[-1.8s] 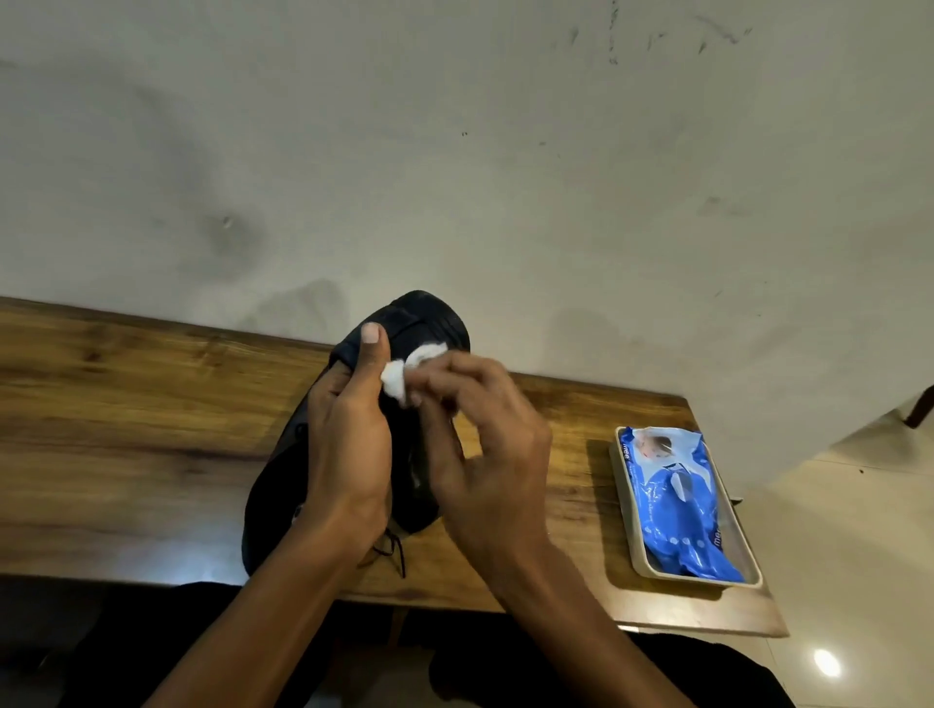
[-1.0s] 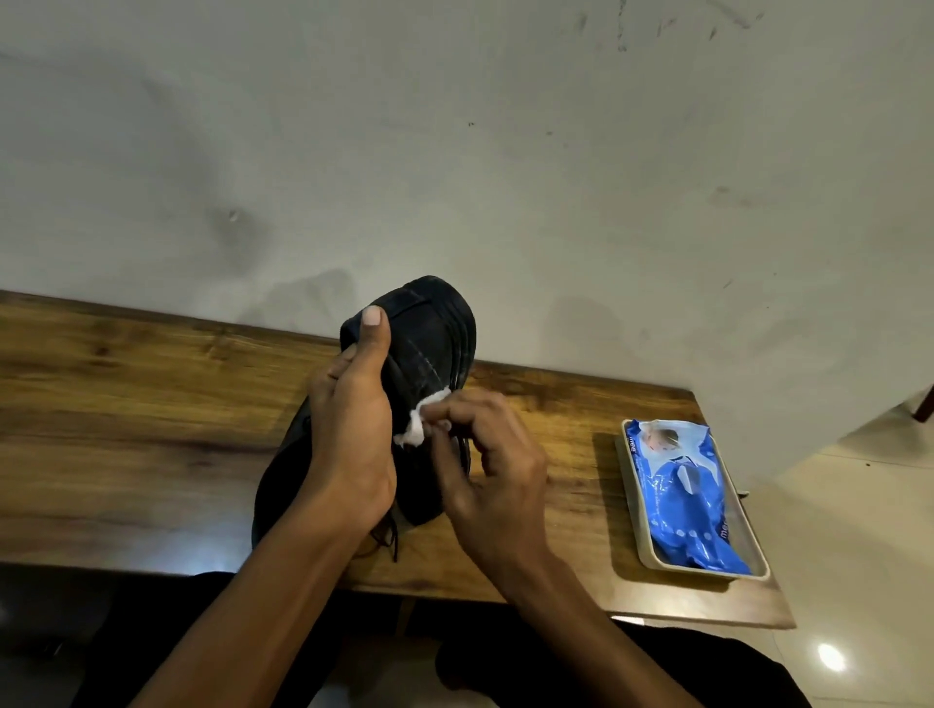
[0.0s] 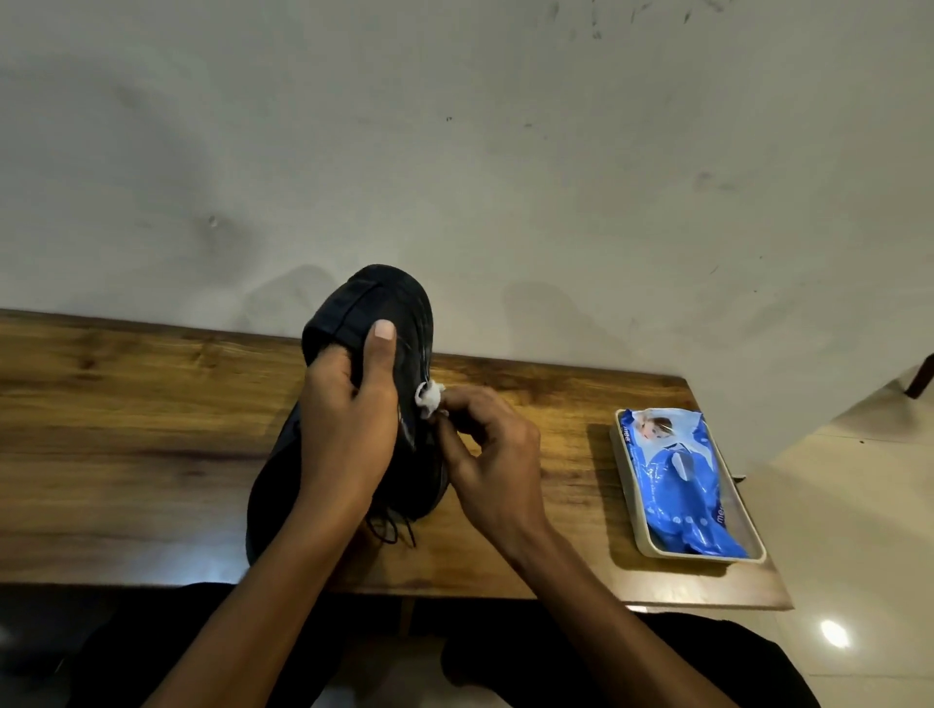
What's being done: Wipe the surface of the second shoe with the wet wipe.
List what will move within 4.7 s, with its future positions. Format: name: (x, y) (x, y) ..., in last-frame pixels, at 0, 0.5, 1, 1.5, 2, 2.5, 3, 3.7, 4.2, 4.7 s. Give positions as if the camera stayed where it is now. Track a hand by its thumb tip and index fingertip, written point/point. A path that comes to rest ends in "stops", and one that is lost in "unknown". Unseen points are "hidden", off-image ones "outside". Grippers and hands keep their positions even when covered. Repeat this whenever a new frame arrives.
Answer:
black lace-up shoe: (391, 391) (433, 451) (448, 460) (450, 467) (450, 469) (445, 470) (443, 466) (455, 477) (455, 486) (462, 490)
crumpled white wet wipe: (429, 397) (452, 330) (467, 347) (470, 426) (450, 385) (436, 415) (431, 468) (449, 437) (456, 473) (485, 466)
left hand: (378, 314)/(393, 370) (404, 330)/(411, 382) (419, 329)/(423, 378) (411, 349)/(439, 369) (414, 346)/(452, 369) (406, 347)/(441, 371) (408, 347)/(436, 364) (420, 352)/(439, 366) (419, 358)/(436, 371) (412, 368)/(430, 380)
right hand: (441, 414)/(435, 397) (475, 357)/(467, 336) (484, 370)/(477, 351) (481, 446)/(470, 438) (469, 417)/(455, 394) (456, 438)/(448, 420) (451, 485)/(445, 464) (468, 455)/(460, 440) (478, 481)/(469, 469) (510, 482)/(495, 475)

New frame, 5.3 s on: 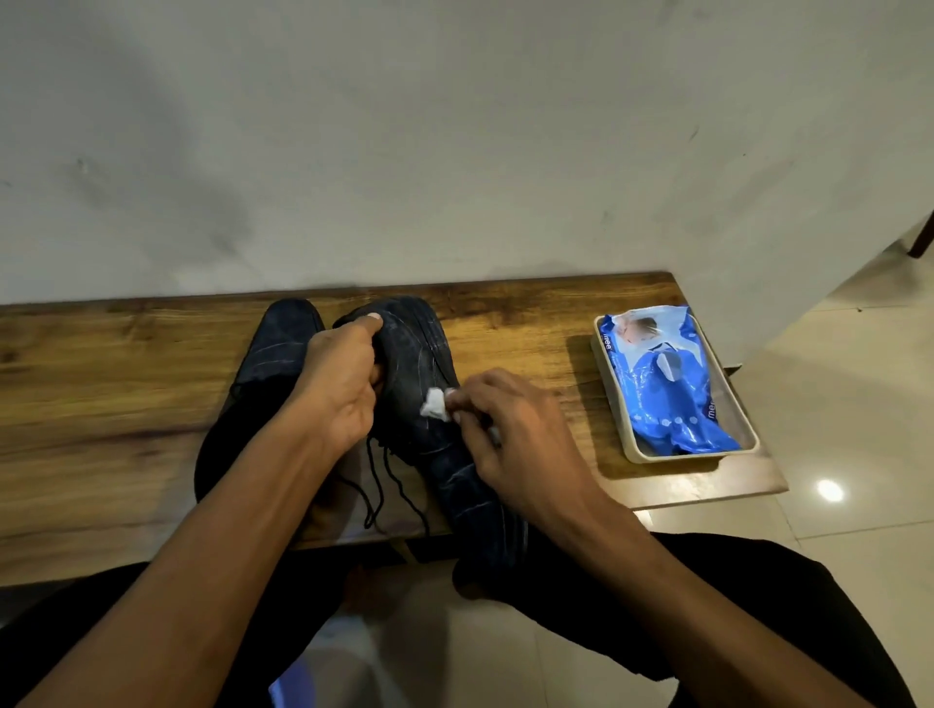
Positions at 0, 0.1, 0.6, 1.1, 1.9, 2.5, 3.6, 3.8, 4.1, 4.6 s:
black lace-up shoe: (436, 434) (438, 430) (444, 420) (440, 349) (411, 340) (432, 352) (435, 401) (453, 421) (453, 423) (462, 426)
crumpled white wet wipe: (436, 403) (467, 429) (486, 397) (487, 354) (443, 330) (509, 348) (512, 374) (490, 385) (529, 379) (515, 356)
left hand: (380, 319)/(396, 323) (382, 324)/(400, 323) (440, 365)/(402, 332) (455, 366)/(464, 351) (461, 392)/(460, 420) (475, 382)/(460, 411) (432, 378)/(438, 369) (432, 394)/(433, 386) (429, 398)/(434, 388) (466, 400)/(464, 402)
right hand: (464, 416)/(447, 402) (492, 439)/(477, 430) (513, 407)/(496, 398) (512, 354)/(494, 340) (460, 314)/(444, 305) (526, 334)/(512, 325) (530, 369)/(519, 359) (500, 392)/(492, 382) (547, 370)/(536, 363) (534, 354)/(523, 348)

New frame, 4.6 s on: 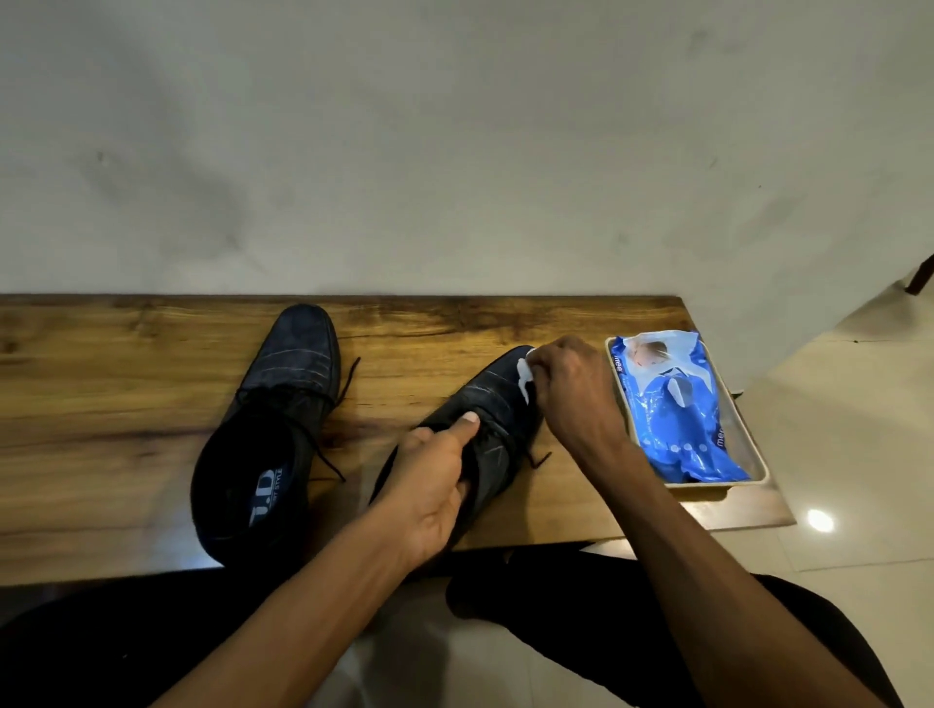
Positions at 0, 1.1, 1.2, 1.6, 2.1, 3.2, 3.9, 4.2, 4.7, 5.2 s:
black lace-up shoe: (470, 442) (477, 453) (477, 452) (477, 457) (472, 456) (448, 444) (445, 438) (439, 436) (436, 434) (437, 442)
crumpled white wet wipe: (525, 374) (506, 408) (513, 413) (527, 418) (530, 408) (477, 438) (491, 448) (488, 432) (483, 449) (443, 363)
left hand: (476, 417)/(473, 418) (489, 446)/(506, 423) (489, 445)/(510, 423) (491, 444)/(506, 425) (488, 439)/(506, 417) (397, 387)/(461, 394) (441, 395)/(489, 418) (437, 392)/(482, 413) (431, 388)/(482, 411) (465, 400)/(479, 408)
right hand: (544, 372)/(533, 366) (528, 432)/(508, 403) (533, 436)/(515, 408) (541, 415)/(525, 404) (550, 405)/(535, 397) (500, 441)/(483, 430) (499, 470)/(490, 462) (490, 443)/(483, 438) (489, 463)/(477, 456) (472, 354)/(450, 352)

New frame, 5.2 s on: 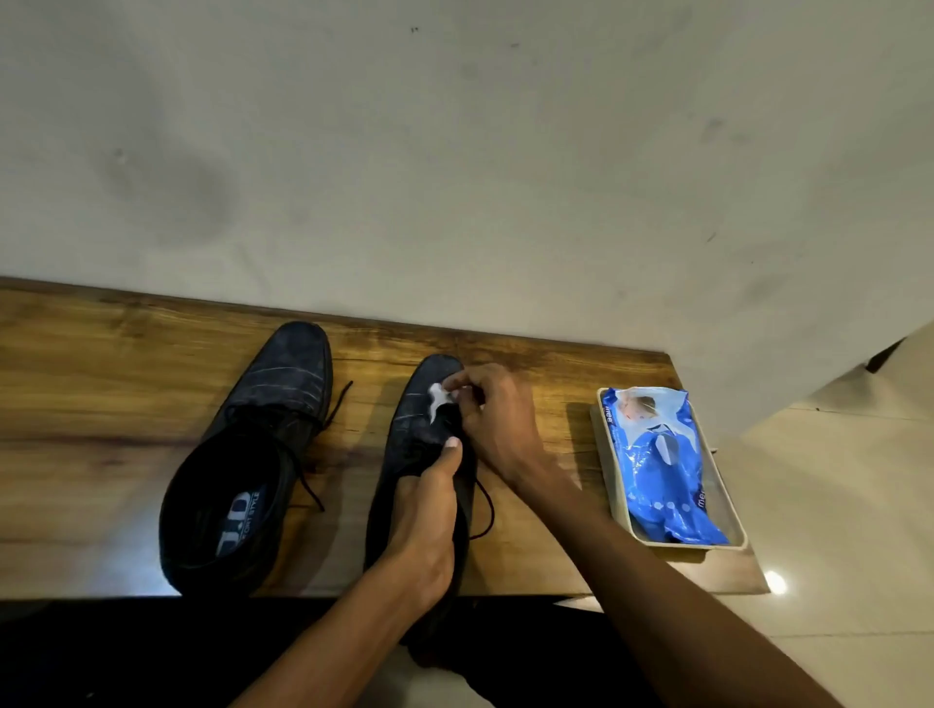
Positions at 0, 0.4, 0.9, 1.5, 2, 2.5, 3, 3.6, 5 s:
black lace-up shoe: (425, 479) (427, 481) (436, 480) (441, 471) (436, 478) (433, 501) stops
crumpled white wet wipe: (439, 397) (415, 387) (404, 420) (487, 442) (489, 508) (525, 452) (530, 381) (428, 449) (406, 375)
left hand: (460, 438)/(472, 447) (473, 478)/(471, 487) (469, 481)/(464, 481) (467, 451)/(490, 447) (477, 496)/(461, 486) (411, 467)/(379, 444) (380, 462)/(397, 430) (408, 428)/(408, 437) (415, 505)/(387, 482)
right hand: (470, 391)/(448, 387) (431, 378)/(420, 373) (430, 406)/(407, 404) (495, 463)/(487, 452) (482, 539)/(478, 519) (537, 461)/(549, 431) (545, 384)/(556, 354) (446, 428)/(428, 425) (406, 377)/(387, 392)

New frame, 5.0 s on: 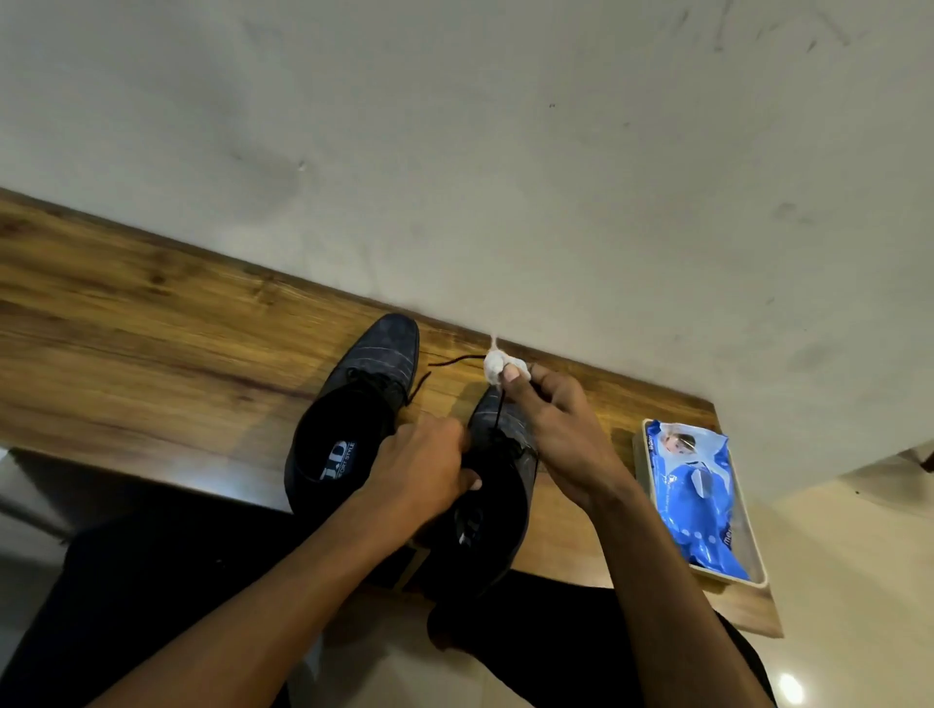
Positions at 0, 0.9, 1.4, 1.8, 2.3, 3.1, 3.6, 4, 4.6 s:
crumpled white wet wipe: (504, 365) (610, 247) (622, 408) (557, 441) (533, 439) (564, 384) (623, 317) (697, 275) (773, 261)
left hand: (484, 474)/(463, 453) (496, 456)/(463, 437) (522, 436)/(517, 431) (532, 423)/(536, 424) (565, 409)/(557, 371) (507, 430)/(514, 414) (523, 447)/(524, 431) (535, 444)/(520, 435) (527, 448)/(516, 440)
right hand: (505, 366)/(484, 376) (624, 249)/(597, 252) (631, 412)/(615, 411) (561, 443)/(554, 437) (526, 448)/(521, 441) (561, 389)/(554, 384) (617, 316)/(604, 322) (692, 278)/(679, 269) (780, 260)/(745, 272)

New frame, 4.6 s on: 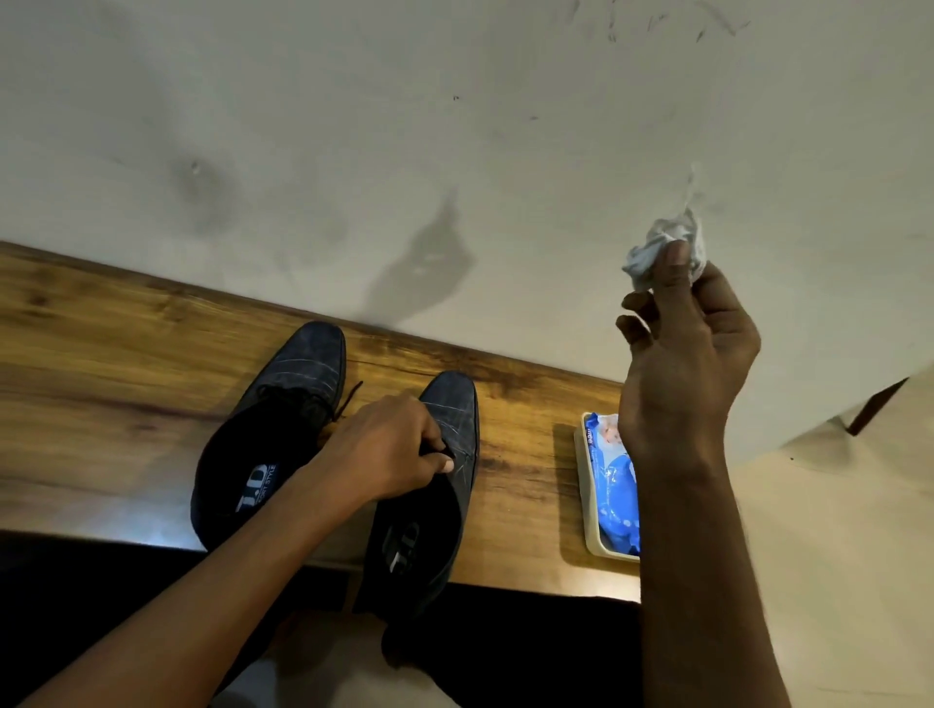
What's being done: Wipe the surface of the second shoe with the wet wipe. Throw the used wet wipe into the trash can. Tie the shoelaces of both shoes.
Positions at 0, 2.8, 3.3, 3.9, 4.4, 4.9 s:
black lace-up shoe: (426, 489) outside outside (283, 544) (414, 466) (467, 473)
black lace-up shoe: (273, 432) (273, 432) (273, 432) (277, 419) (296, 432) (358, 458)
crumpled white wet wipe: (667, 251) outside outside hidden hidden hidden
right hand: (672, 250)/(642, 263) outside outside (322, 433)/(315, 418) (450, 474)/(418, 412) (493, 475)/(463, 418)

